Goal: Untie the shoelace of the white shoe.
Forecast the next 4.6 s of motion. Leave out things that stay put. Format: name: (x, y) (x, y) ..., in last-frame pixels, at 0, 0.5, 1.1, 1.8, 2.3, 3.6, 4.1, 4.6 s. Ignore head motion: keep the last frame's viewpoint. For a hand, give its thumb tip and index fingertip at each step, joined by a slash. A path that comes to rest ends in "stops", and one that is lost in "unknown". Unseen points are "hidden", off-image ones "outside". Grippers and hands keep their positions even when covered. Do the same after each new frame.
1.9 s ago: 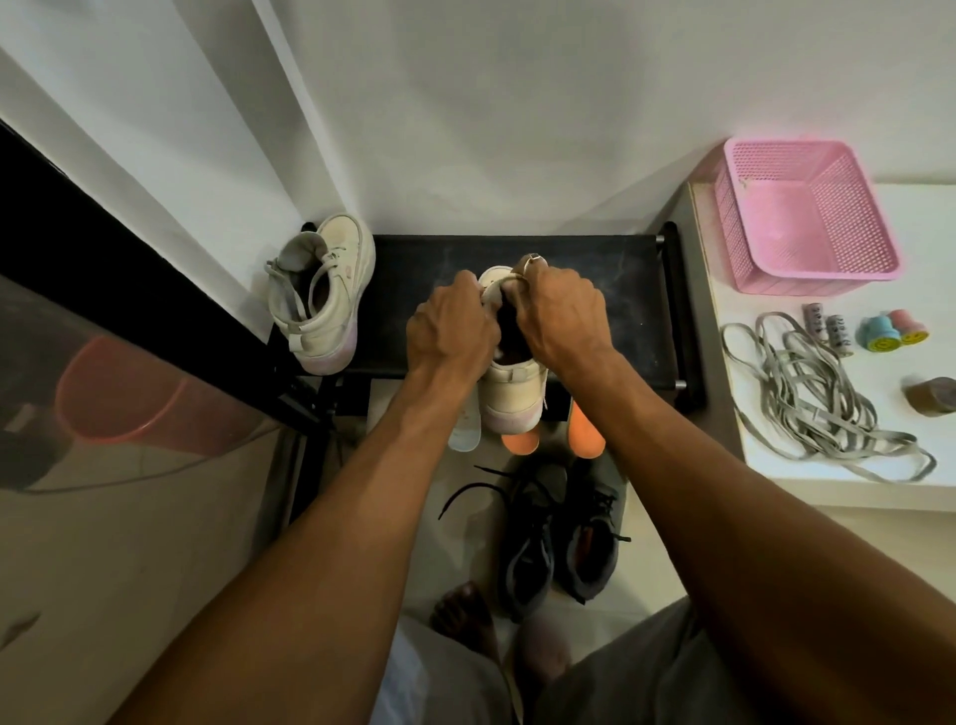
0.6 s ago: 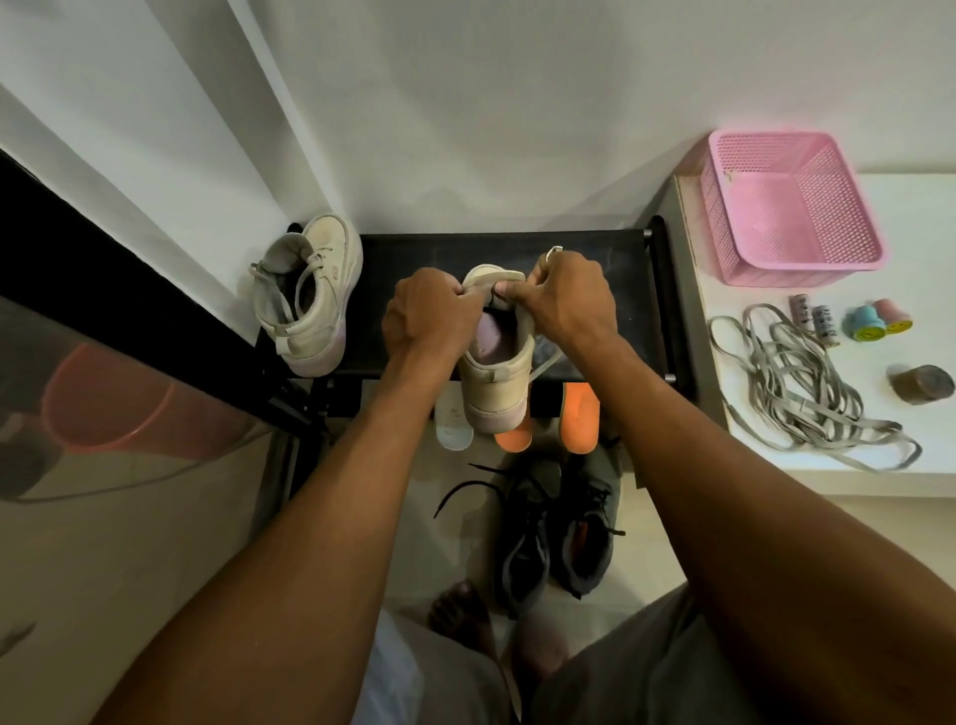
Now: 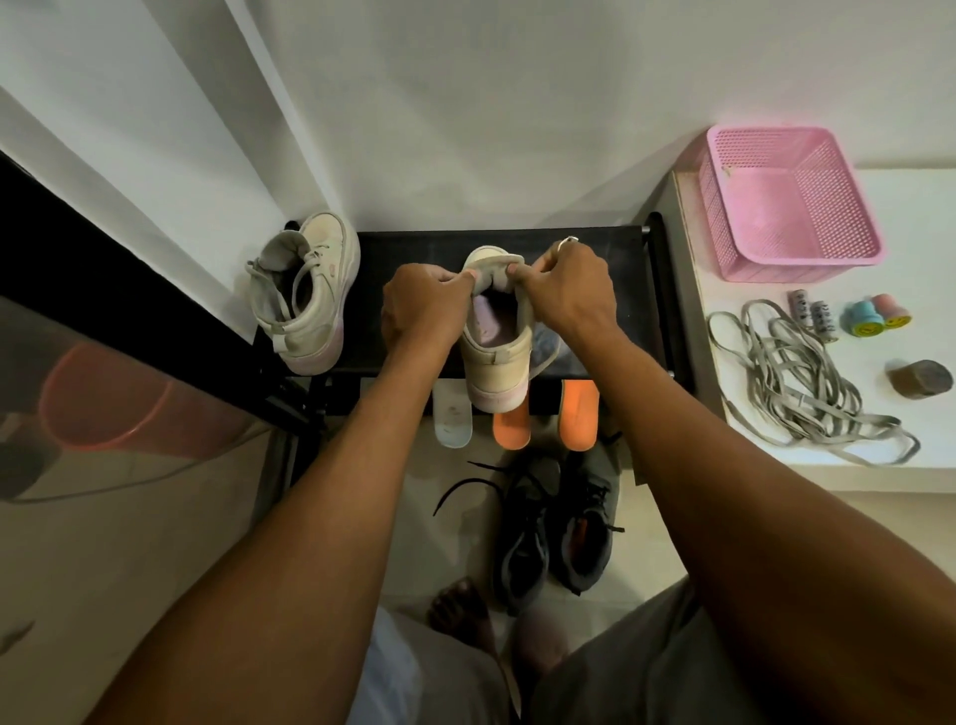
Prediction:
left hand: (471, 269)/(471, 289) (486, 271)/(450, 310) (474, 291)/(469, 312) (505, 282)/(497, 287) (515, 285)/(500, 286) (491, 304)/(471, 300) (489, 300)/(457, 298) (482, 301)/(457, 295)
right hand: (511, 264)/(534, 278) (517, 272)/(544, 304) (506, 280)/(518, 304) (493, 269)/(501, 284) (505, 277)/(509, 281) (508, 299)/(513, 320) (514, 294)/(545, 290) (513, 292)/(528, 292)

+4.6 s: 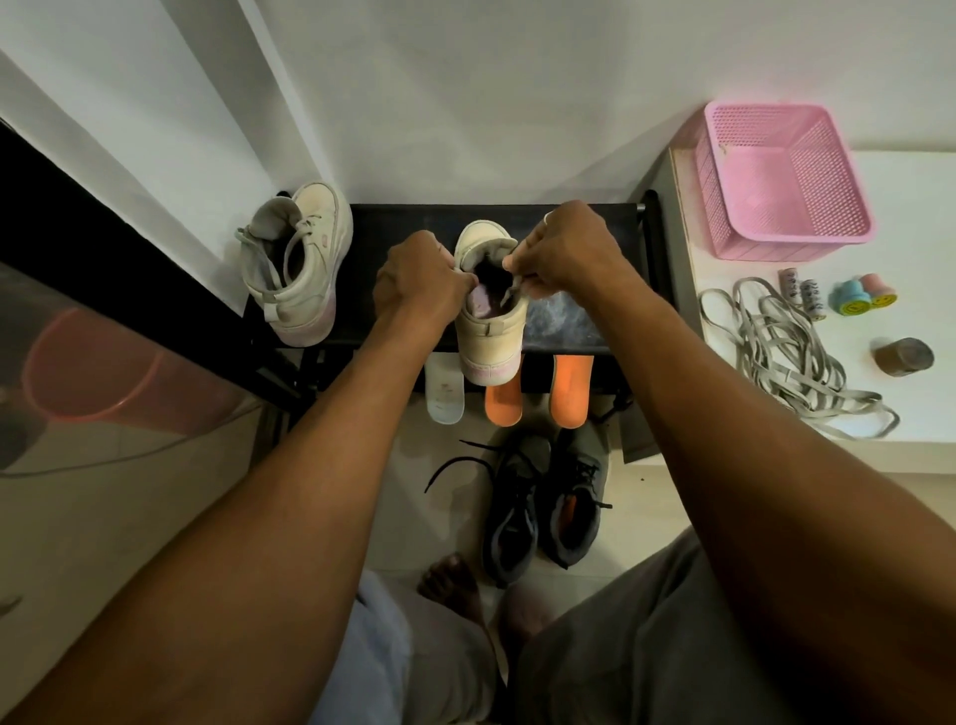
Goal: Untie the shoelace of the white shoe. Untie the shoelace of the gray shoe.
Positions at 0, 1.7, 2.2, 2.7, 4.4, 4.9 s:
white high-top sneaker: (490, 305) (384, 279) (373, 271) stops
left hand: (476, 272)/(451, 265) (350, 271)/(337, 264) unknown
right hand: (507, 263)/(522, 264) (395, 284)/(400, 264) (386, 291)/(401, 251) (452, 283)/(443, 295) unknown

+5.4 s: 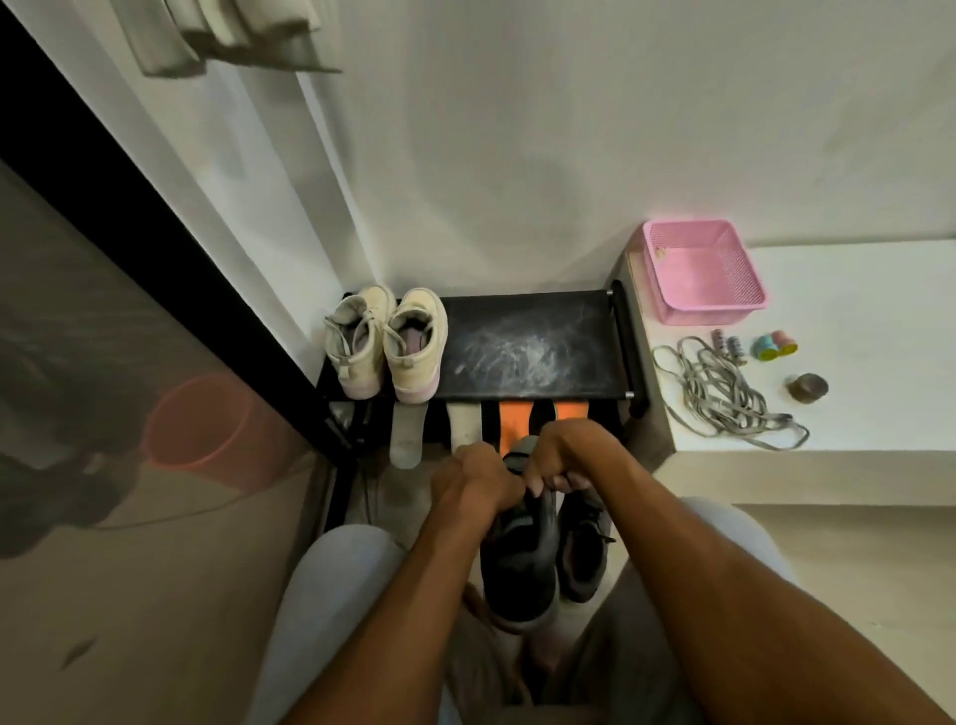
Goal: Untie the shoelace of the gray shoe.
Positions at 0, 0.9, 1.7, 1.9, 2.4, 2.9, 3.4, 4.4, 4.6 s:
gray sneaker with black laces: (520, 538) (522, 356) (522, 364) (522, 363) (523, 365) stops
left hand: (522, 478)/(495, 484) (503, 344)/(501, 351) (517, 333)/(524, 337) (520, 339)/(525, 339) (510, 325)/(509, 337) (493, 327)/(511, 328) (510, 336)/(519, 336) stops
right hand: (547, 491)/(550, 489) (532, 345)/(548, 357) (530, 330)/(523, 343) (535, 333)/(531, 347) (538, 332)/(532, 346) (546, 341)/(531, 342) (532, 346)/(528, 350) (536, 345)/(531, 347) (534, 343)/(532, 343)

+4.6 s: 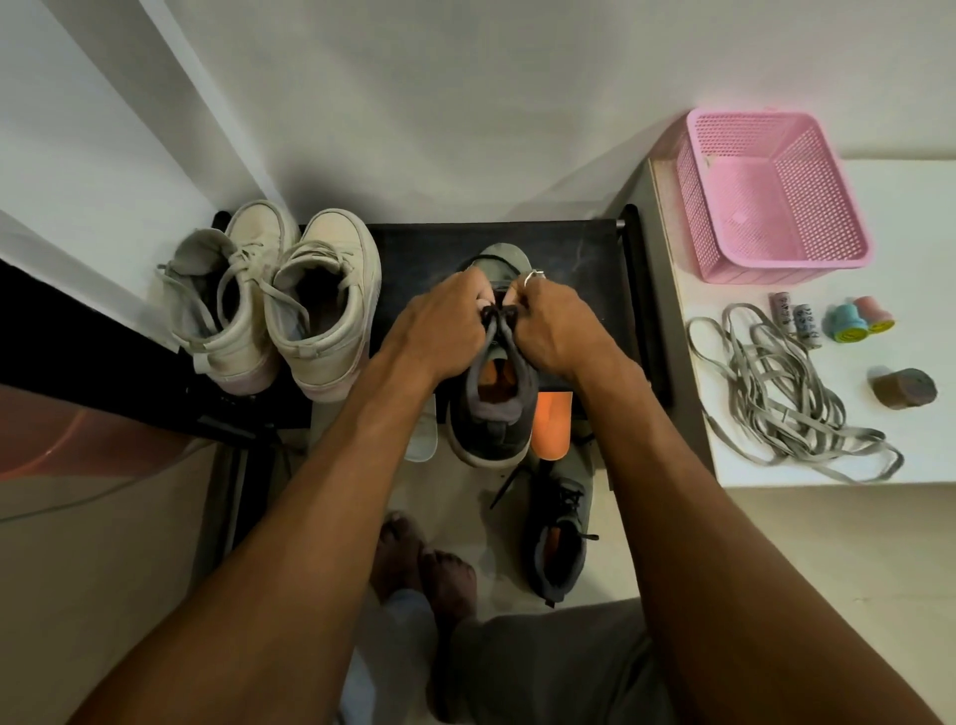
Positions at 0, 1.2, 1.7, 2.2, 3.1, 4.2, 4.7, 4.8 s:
left hand: (481, 303)/(488, 306) (489, 296)/(498, 291) (472, 290)/(478, 292) (482, 288)/(488, 294) (498, 334)/(478, 323) (475, 312)/(473, 297) (464, 304)/(482, 288) (471, 312)/(490, 295)
right hand: (514, 314)/(509, 312) (516, 307)/(508, 308) (527, 297)/(517, 293) (525, 296)/(515, 298) (511, 334)/(517, 315) (485, 367)/(503, 317) (493, 306)/(506, 306) (496, 294)/(514, 296)

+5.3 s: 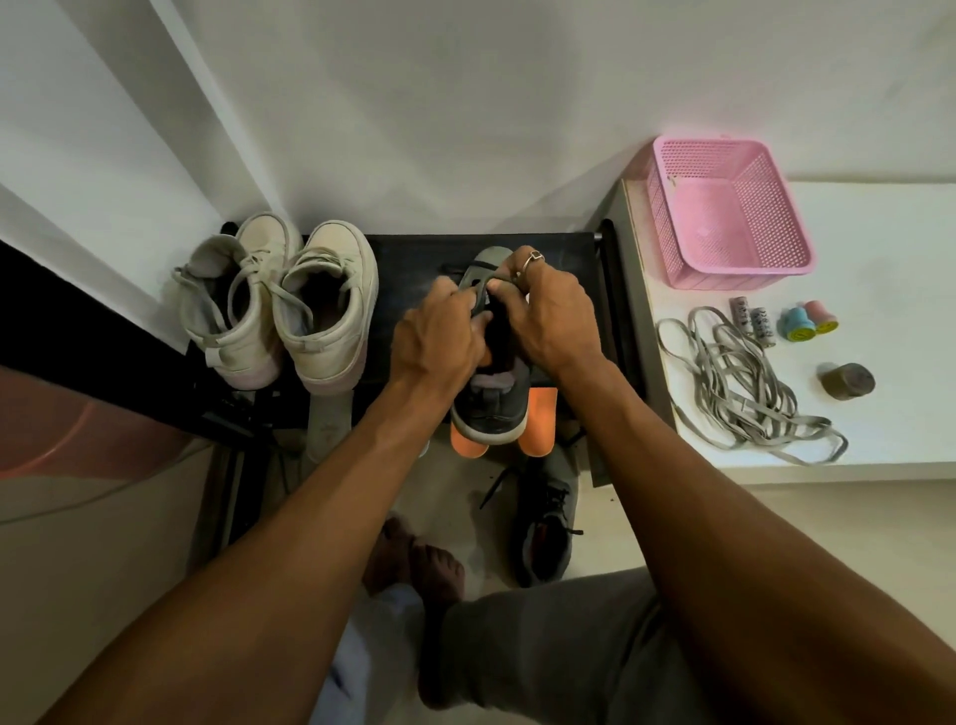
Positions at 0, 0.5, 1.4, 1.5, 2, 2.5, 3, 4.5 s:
gray sneaker with black laces: (494, 347) (491, 338) (482, 340) (480, 340) stops
left hand: (487, 306)/(470, 302) (478, 286)/(459, 288) (478, 284)/(457, 288) (470, 280)/(452, 283) (468, 280)/(453, 287) (470, 270)/(441, 301) (464, 305)/(450, 305) (454, 303)/(417, 297)
right hand: (494, 279)/(507, 282) (496, 307)/(505, 299) (474, 326)/(506, 305) (475, 321)/(501, 306) (496, 309)/(498, 308) (482, 301)/(496, 299) (485, 294)/(496, 295) (481, 284)/(517, 297)

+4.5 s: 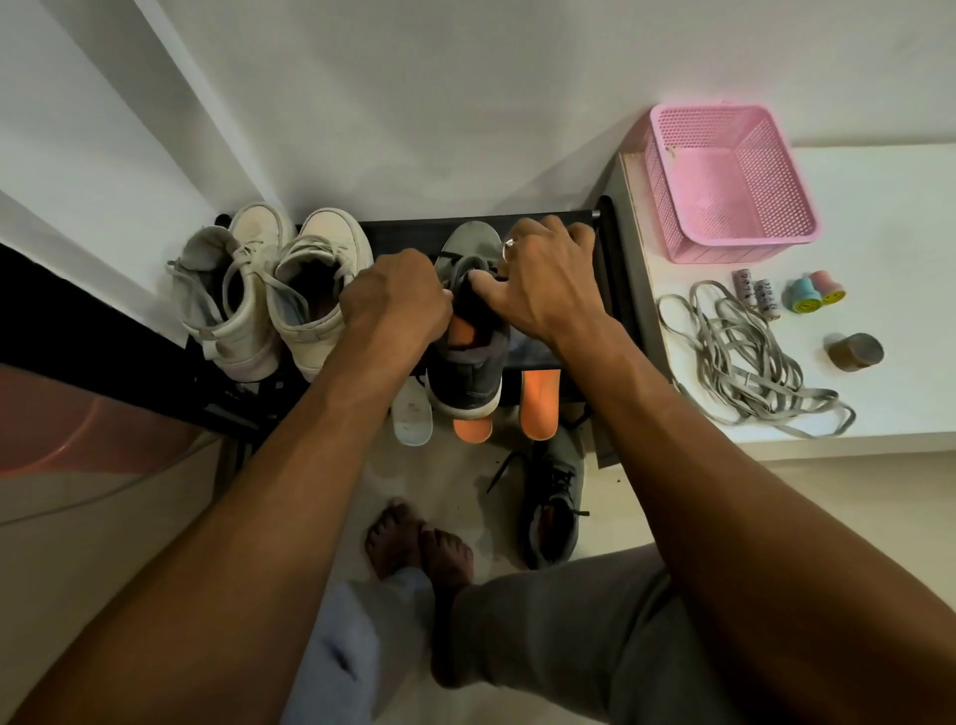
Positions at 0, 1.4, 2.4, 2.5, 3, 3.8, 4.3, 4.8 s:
left hand: (448, 286)/(411, 281) (464, 234)/(463, 249) (458, 231)/(449, 242) (486, 261)/(457, 263) (497, 286)/(480, 317) (462, 249)/(450, 263) (490, 325)/(474, 339) (476, 323)/(455, 327)
right hand: (475, 265)/(513, 277) (474, 241)/(489, 264) (487, 213)/(488, 230) (483, 215)/(485, 229) (478, 208)/(472, 221) (493, 195)/(480, 214) (491, 202)/(473, 212) (479, 224)/(472, 241)

